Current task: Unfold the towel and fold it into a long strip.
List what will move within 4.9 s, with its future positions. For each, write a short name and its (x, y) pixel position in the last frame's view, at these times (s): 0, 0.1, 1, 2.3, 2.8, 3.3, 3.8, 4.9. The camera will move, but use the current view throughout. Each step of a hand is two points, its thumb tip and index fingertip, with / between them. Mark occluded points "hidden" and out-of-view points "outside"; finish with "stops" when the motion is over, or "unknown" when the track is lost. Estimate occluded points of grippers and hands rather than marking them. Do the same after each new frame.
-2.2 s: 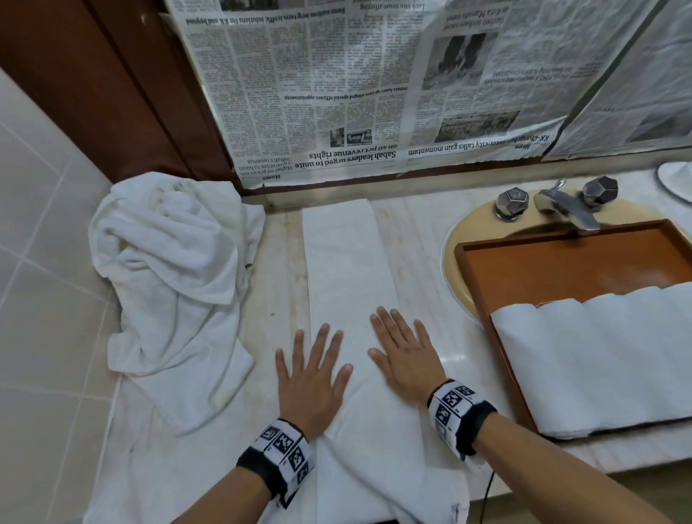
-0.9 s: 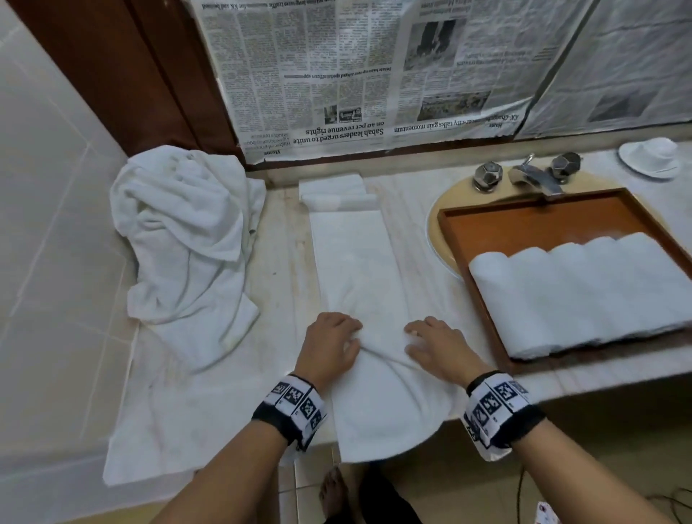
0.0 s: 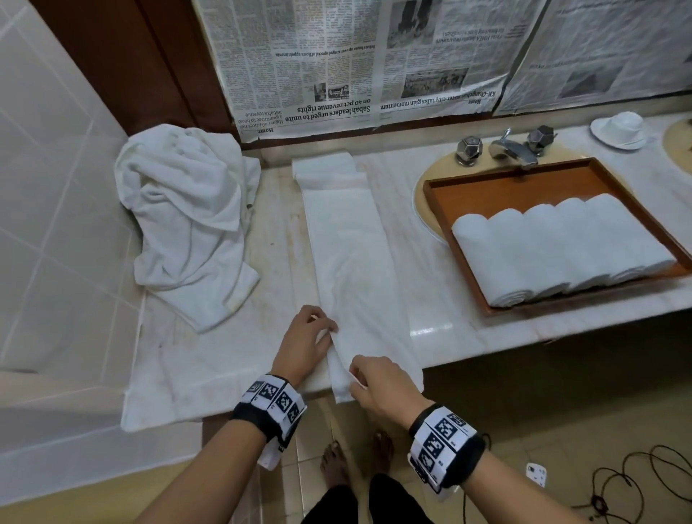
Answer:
white towel: (355, 276) (355, 276) (355, 273) (354, 271) (355, 250) (353, 242) (355, 247) (358, 253)
left hand: (330, 335)/(336, 333) (328, 334)/(336, 331) (345, 320)/(339, 295) (348, 261)/(344, 243) (333, 215)/(324, 201) (351, 275)/(341, 259) (369, 315)/(358, 288) (360, 320)/(349, 296)
right hand: (347, 379)/(352, 375) (343, 379)/(347, 375) (369, 315)/(362, 293) (358, 263)/(357, 244) (356, 216)/(354, 200) (374, 280)/(369, 261) (387, 295)/(379, 278) (382, 316)/(382, 291)

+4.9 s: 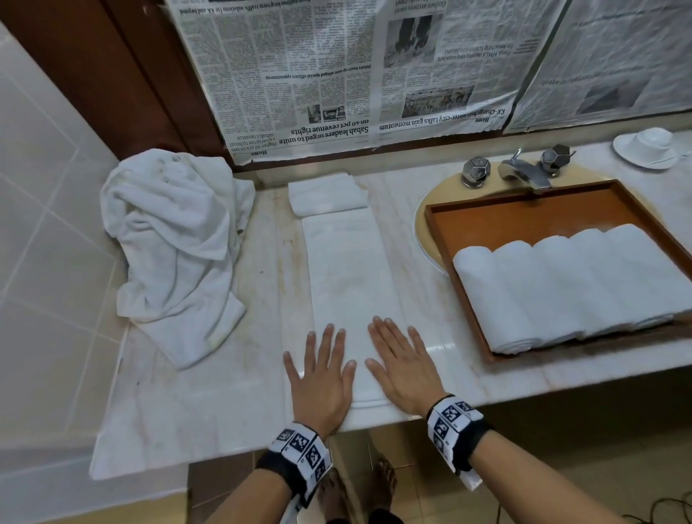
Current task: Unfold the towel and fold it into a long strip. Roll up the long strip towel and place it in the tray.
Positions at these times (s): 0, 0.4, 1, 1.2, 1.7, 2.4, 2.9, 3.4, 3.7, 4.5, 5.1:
white towel: (349, 286) (351, 289) (353, 287) (356, 287) (354, 287) (353, 287) (352, 286) (350, 290) (349, 295) (349, 299) (349, 301)
left hand: (348, 362)/(338, 333) (358, 413)/(354, 369) (348, 376)/(348, 376) (347, 372)/(348, 368) (364, 385)/(351, 370) (344, 367)/(344, 362) (356, 370)/(348, 367) (335, 357)/(334, 355) (338, 349)/(324, 352) (336, 351)/(328, 355) (346, 371)/(337, 350)
right hand: (372, 358)/(374, 327) (390, 416)/(387, 390) (393, 369)/(390, 360) (394, 368)/(384, 356) (399, 404)/(393, 382) (392, 378)/(388, 370) (393, 361)/(386, 355) (389, 350)/(385, 346) (387, 353)/(387, 351) (388, 351)/(382, 344) (382, 356)/(382, 347)

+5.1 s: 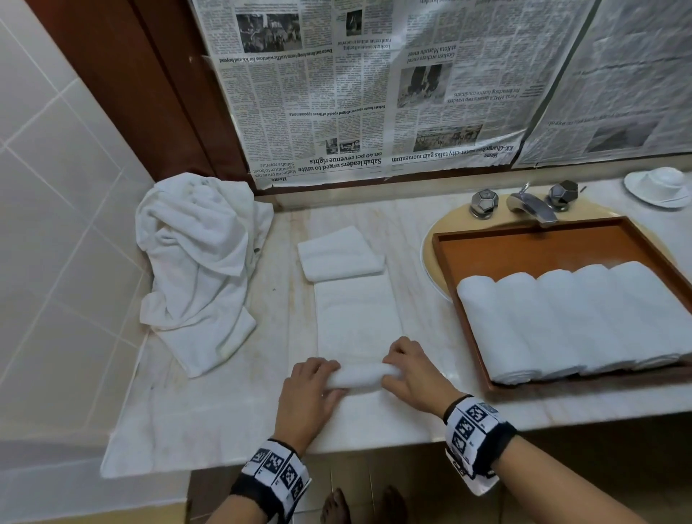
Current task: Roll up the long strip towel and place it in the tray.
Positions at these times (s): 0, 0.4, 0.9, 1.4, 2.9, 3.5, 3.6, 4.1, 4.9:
white towel: (354, 322) (354, 326) (353, 329) (350, 336) (351, 341) (349, 342) (352, 341) (354, 352) (353, 356)
left hand: (347, 390)/(340, 369) (343, 366)/(327, 381) (354, 390)/(342, 365) (334, 354)/(327, 360) (347, 352)/(335, 336) (357, 370)/(337, 342) (357, 373)/(335, 342) (355, 382)/(338, 359) (354, 398)/(343, 367)
right hand: (383, 378)/(384, 370) (384, 359)/(385, 360) (375, 373)/(382, 369) (369, 376)/(373, 358) (364, 372)/(369, 354) (365, 351)/(370, 330) (365, 352)/(380, 315) (366, 392)/(376, 374) (366, 382)/(373, 371)

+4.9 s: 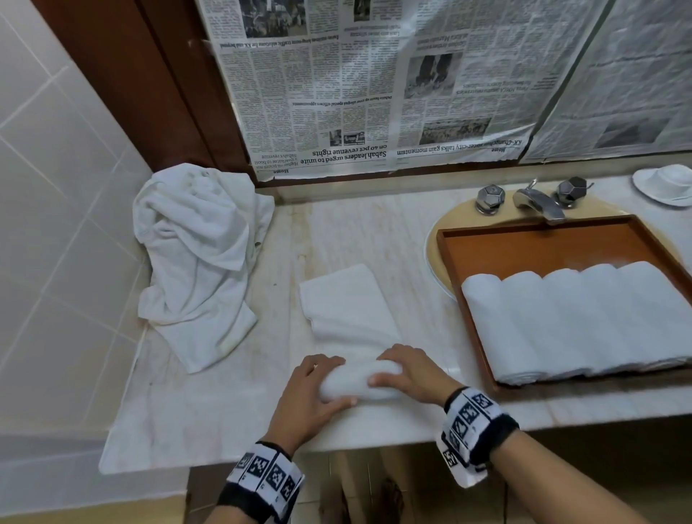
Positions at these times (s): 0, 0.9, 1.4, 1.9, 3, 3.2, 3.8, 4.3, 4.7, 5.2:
white towel: (356, 354) (355, 362) (352, 359) (355, 354) (355, 354) (361, 355) (366, 382) (391, 375) (507, 347) outside
left hand: (357, 397)/(345, 365) (349, 382)/(334, 366) (342, 387)/(325, 354) (340, 363)/(321, 340) (346, 353)/(333, 347) (350, 350)/(335, 335) (360, 402)/(346, 363) (385, 388)/(374, 353) (512, 345)/(499, 312) (670, 340)/outside
right hand: (369, 380)/(376, 370) (372, 363)/(375, 366) (361, 362)/(371, 362) (360, 378)/(366, 351) (372, 374)/(381, 335) (372, 369)/(381, 335) (370, 389)/(385, 365) (400, 387)/(410, 353) (524, 366)/(526, 329) outside

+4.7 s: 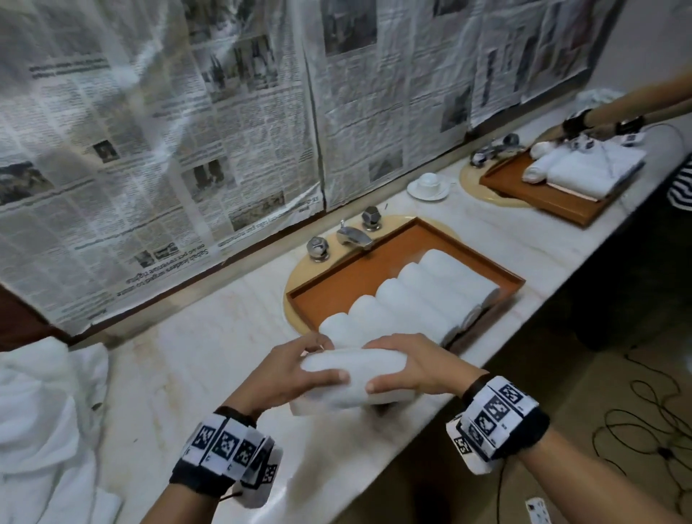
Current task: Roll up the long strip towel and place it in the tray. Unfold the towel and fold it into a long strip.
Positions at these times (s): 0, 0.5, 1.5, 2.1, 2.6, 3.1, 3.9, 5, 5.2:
white towel: (353, 378) (473, 283) (483, 257) (485, 260) (489, 260) (490, 259) (489, 242) hidden hidden
left hand: (348, 377)/(335, 351) (451, 305)/(455, 266) (462, 259)/(470, 243) (460, 259)/(469, 242) (473, 261)/(471, 241) (476, 263)/(473, 242) (433, 263)/(425, 245) (117, 492)/(92, 466) (75, 489)/(44, 472)
right hand: (368, 387)/(364, 351) (483, 286)/(476, 273) (490, 265)/(498, 261) (496, 270)/(501, 269) (496, 274)/(505, 262) (496, 273)/(507, 259) (475, 266)/(485, 243) (171, 445)/(173, 394) (128, 448)/(124, 405)

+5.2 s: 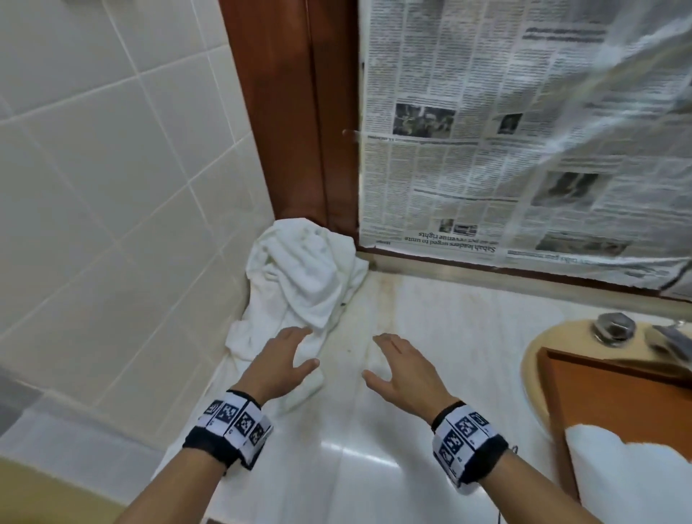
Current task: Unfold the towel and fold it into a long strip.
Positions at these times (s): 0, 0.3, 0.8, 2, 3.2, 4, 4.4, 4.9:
white towel: (294, 303) (294, 303) (296, 303) (362, 494) outside outside outside outside
left hand: (319, 361)/(310, 330) (304, 322)/(298, 292) (292, 305)/(292, 286) (317, 472)/(310, 474) outside outside outside outside
right hand: (363, 369)/(374, 333) (328, 338)/(333, 306) (320, 308)/(321, 307) (511, 503)/(512, 517) outside outside outside outside

